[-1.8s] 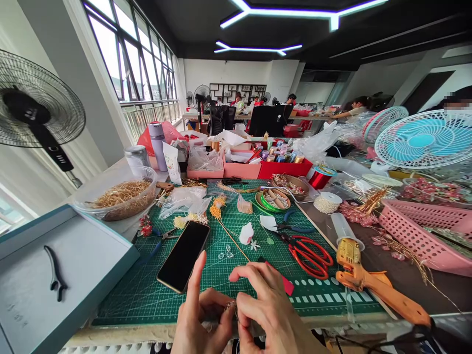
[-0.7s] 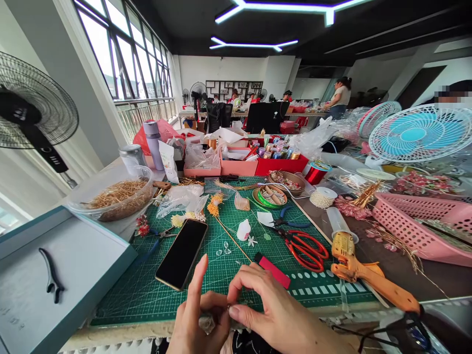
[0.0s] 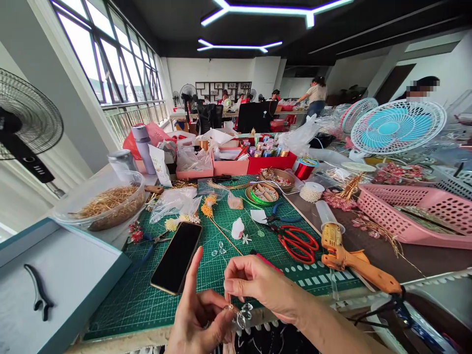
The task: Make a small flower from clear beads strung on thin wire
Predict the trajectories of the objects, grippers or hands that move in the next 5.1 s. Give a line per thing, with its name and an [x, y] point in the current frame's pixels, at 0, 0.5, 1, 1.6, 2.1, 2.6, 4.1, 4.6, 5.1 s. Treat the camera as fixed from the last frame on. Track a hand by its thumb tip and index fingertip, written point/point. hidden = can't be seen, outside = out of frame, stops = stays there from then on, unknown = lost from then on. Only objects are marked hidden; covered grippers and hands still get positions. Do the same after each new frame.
clear bead flower on thin wire: [242, 315] [232, 288] [237, 306] [238, 309] [242, 312] [237, 297] [236, 293] stops
left hand: [231, 304]/[194, 254] [226, 288]/[199, 261] [237, 296]/[235, 290] [240, 297]/[235, 291] [242, 293]/[236, 302] [238, 289]/[233, 292] [239, 290]/[226, 293] [241, 290]/[226, 295] [244, 288]/[227, 293]
right hand: [219, 288]/[230, 290] [238, 285]/[226, 275] [241, 289]/[237, 300] [237, 293]/[234, 302] [244, 295]/[238, 300] [242, 286]/[238, 290] unknown

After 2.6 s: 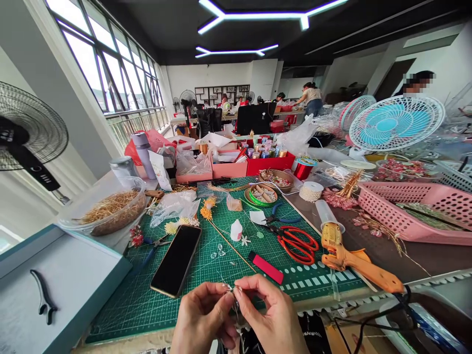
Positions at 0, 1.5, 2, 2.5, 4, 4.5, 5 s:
clear bead flower on thin wire: [234, 299] [232, 295] [232, 292] [234, 292] [244, 305] [252, 321] [258, 326]
left hand: [234, 291]/[230, 294] [235, 291]/[223, 294] [236, 291]/[223, 297] [240, 289]/[225, 295] [235, 306]/[237, 308] [250, 315]/[238, 316] [258, 321]/[245, 321]

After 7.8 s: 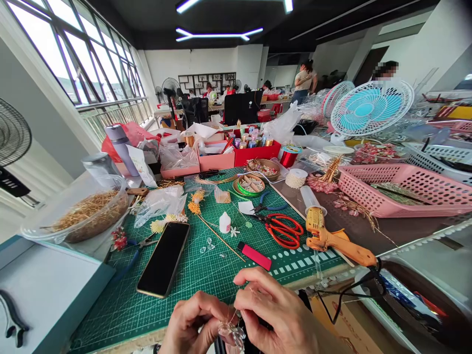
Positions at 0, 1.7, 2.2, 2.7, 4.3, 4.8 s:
clear bead flower on thin wire: [233, 336] [227, 281] [229, 282] [232, 283] [226, 289] [223, 289]
left hand: [226, 324]/[228, 328] [230, 286]/[220, 289] unknown
right hand: [252, 301]/[238, 312] [238, 291]/[228, 290] unknown

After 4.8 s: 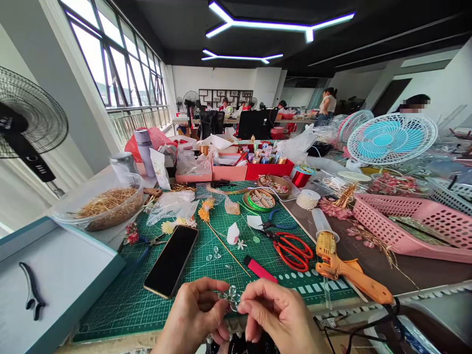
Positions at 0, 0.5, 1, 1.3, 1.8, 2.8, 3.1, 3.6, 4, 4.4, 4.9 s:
clear bead flower on thin wire: [231, 298] [231, 294] [232, 293] [232, 299] [244, 321] [251, 338] [252, 336] [245, 313] [235, 291] [239, 290] [238, 287]
left hand: [234, 297]/[229, 294] [237, 294]/[231, 293] [237, 296]/[232, 287] [239, 308]/[235, 295] unknown
right hand: [238, 303]/[242, 315] [248, 311]/[239, 315] [245, 322]/[232, 313] [248, 311]/[232, 307] [246, 289]/[241, 306] [240, 267]/[245, 274] [245, 263]/[250, 272] [259, 251]/[262, 264] unknown

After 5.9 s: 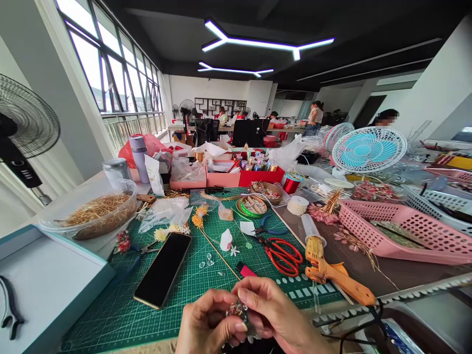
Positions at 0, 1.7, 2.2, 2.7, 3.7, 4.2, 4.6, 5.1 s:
clear bead flower on thin wire: [239, 314] [231, 295] [229, 292] [227, 289] [237, 307] [238, 307] [242, 310] [245, 323]
left hand: [247, 318]/[237, 305] [233, 285]/[232, 295] [231, 290]/[226, 288] [234, 289]/[229, 286] [243, 311]/[237, 297] [242, 306]/[241, 298] [245, 301]/[239, 301] [247, 312]/[241, 315]

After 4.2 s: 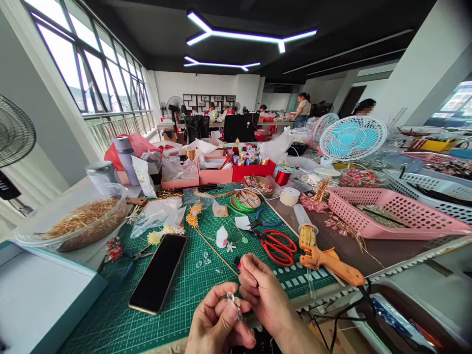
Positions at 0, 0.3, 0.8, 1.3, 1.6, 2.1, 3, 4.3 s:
clear bead flower on thin wire: [235, 304] [239, 307] [243, 320] [229, 294] [230, 296] [224, 289] [221, 290] [239, 308]
left hand: [239, 303]/[238, 295] [241, 298]/[236, 298] [244, 308]/[239, 312] [231, 290]/[228, 288] [230, 292]/[227, 288] [232, 290]/[229, 284] [227, 295]/[221, 286] [240, 305]/[236, 292]
right hand: [242, 254]/[247, 269] [244, 252]/[249, 267] [242, 251]/[248, 267] [244, 304]/[246, 323] [233, 326]/[234, 331] [235, 281]/[238, 297] [235, 295]/[228, 295] [236, 275]/[240, 287]

